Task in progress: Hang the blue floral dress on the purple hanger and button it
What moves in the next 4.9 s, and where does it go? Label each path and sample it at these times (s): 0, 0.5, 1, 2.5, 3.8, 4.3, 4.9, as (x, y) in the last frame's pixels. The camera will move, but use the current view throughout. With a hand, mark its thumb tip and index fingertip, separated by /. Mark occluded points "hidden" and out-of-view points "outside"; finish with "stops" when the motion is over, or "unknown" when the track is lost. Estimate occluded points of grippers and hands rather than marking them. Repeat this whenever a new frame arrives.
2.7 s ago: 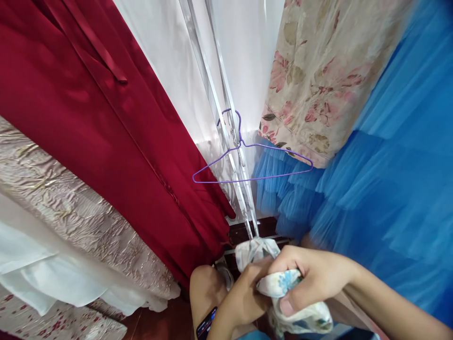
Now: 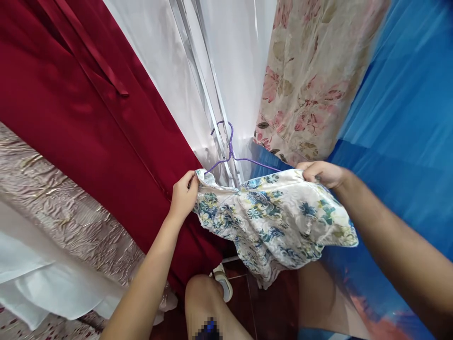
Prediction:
blue floral dress: (276, 222) (263, 221) (262, 222) hidden hidden hidden (219, 237)
purple wire hanger: (235, 172) (237, 172) (238, 169) hidden hidden hidden (228, 178)
left hand: (199, 177)/(204, 177) (203, 181)/(207, 177) (191, 190)/(191, 191) unknown

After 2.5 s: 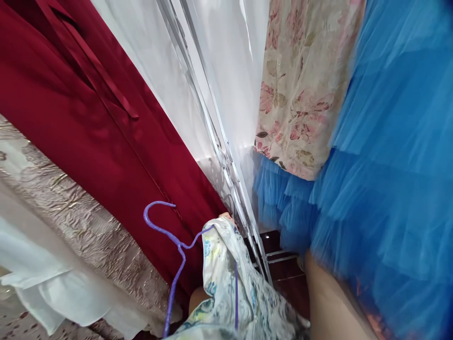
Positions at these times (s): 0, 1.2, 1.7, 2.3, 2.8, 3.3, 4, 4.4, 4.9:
blue floral dress: hidden hidden hidden (220, 245) (225, 237) (233, 224) (232, 221) (234, 220) (246, 224)

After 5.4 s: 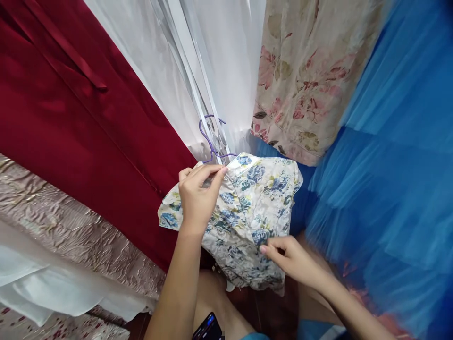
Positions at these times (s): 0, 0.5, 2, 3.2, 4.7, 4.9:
blue floral dress: (244, 215) (233, 220) (245, 207) (246, 259) (284, 232) (264, 218)
left hand: (228, 172)/(228, 172) (222, 187)/(230, 177) (170, 198)/(163, 200) (233, 228)/(242, 234) (258, 267)/(253, 277) (242, 254)/(238, 268)
right hand: (261, 247)/(282, 260) (224, 192)/(231, 198) (229, 225)/(235, 238) (247, 275)/(238, 252) (294, 166)/(290, 159) (260, 156)/(257, 153)

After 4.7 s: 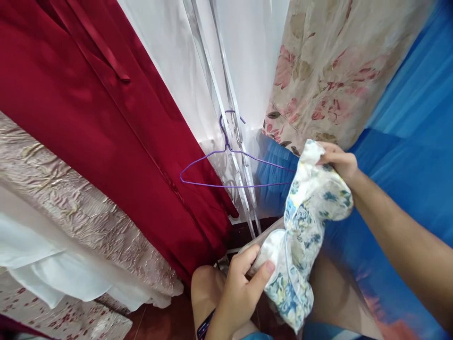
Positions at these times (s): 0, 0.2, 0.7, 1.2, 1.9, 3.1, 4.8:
blue floral dress: (301, 231) (280, 216) (254, 226) (255, 218) (247, 205) (258, 216) hidden
left hand: (273, 264)/(266, 274) (260, 250)/(253, 264) (214, 254)/(219, 258) (200, 223)/(206, 221) (191, 180)/(197, 177) (197, 174)/(200, 172) unknown
right hand: (312, 165)/(308, 158) (276, 155)/(273, 151) (254, 158)/(252, 160) (254, 159)/(251, 162) (251, 162)/(248, 163) (284, 164)/(278, 179) (279, 249)/(279, 196)

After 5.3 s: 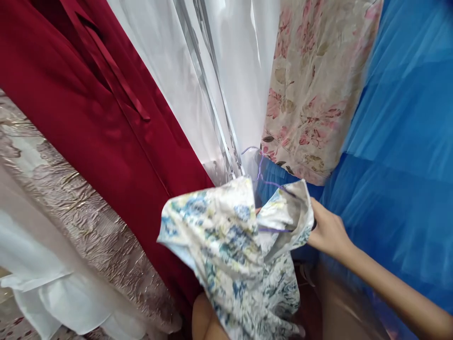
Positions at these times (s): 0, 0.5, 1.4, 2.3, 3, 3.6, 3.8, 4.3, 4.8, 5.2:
blue floral dress: (244, 250) (237, 231) (257, 238) (266, 226) (268, 218) (268, 219) (265, 220) (259, 226) (259, 227) (263, 225)
purple wire hanger: (265, 201) (249, 175) (249, 181) stops
right hand: (299, 225)/(295, 197) (292, 193)/(283, 162) (267, 273)/(267, 274) (274, 276)/(283, 291) (276, 272)/(285, 289) (275, 270)/(282, 287) (270, 255)/(277, 272) (249, 197)/(256, 209) (247, 187)/(252, 197) (253, 192)/(258, 202)

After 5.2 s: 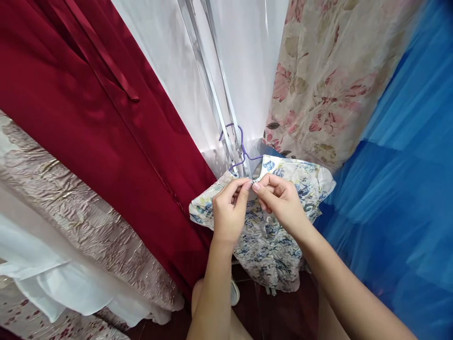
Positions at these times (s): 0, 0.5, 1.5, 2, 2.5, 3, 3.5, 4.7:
blue floral dress: (265, 222) (271, 203) (302, 223) (301, 272) (319, 309) outside (311, 326) (251, 231)
purple wire hanger: (249, 168) (249, 168) (249, 168) (249, 168) (249, 168) (249, 168) (249, 168) (258, 174)
left hand: (247, 188)/(249, 183) (203, 171)/(207, 179) (255, 227)/(261, 229) (286, 267)/(298, 278) outside/(313, 330) (284, 280)/(326, 325) (237, 313)/(218, 328) (238, 176)/(220, 188)
right hand: (254, 185)/(260, 195) (257, 202)/(263, 211) (335, 224)/(336, 230) (305, 249)/(305, 268) (318, 254)/(288, 257) unknown

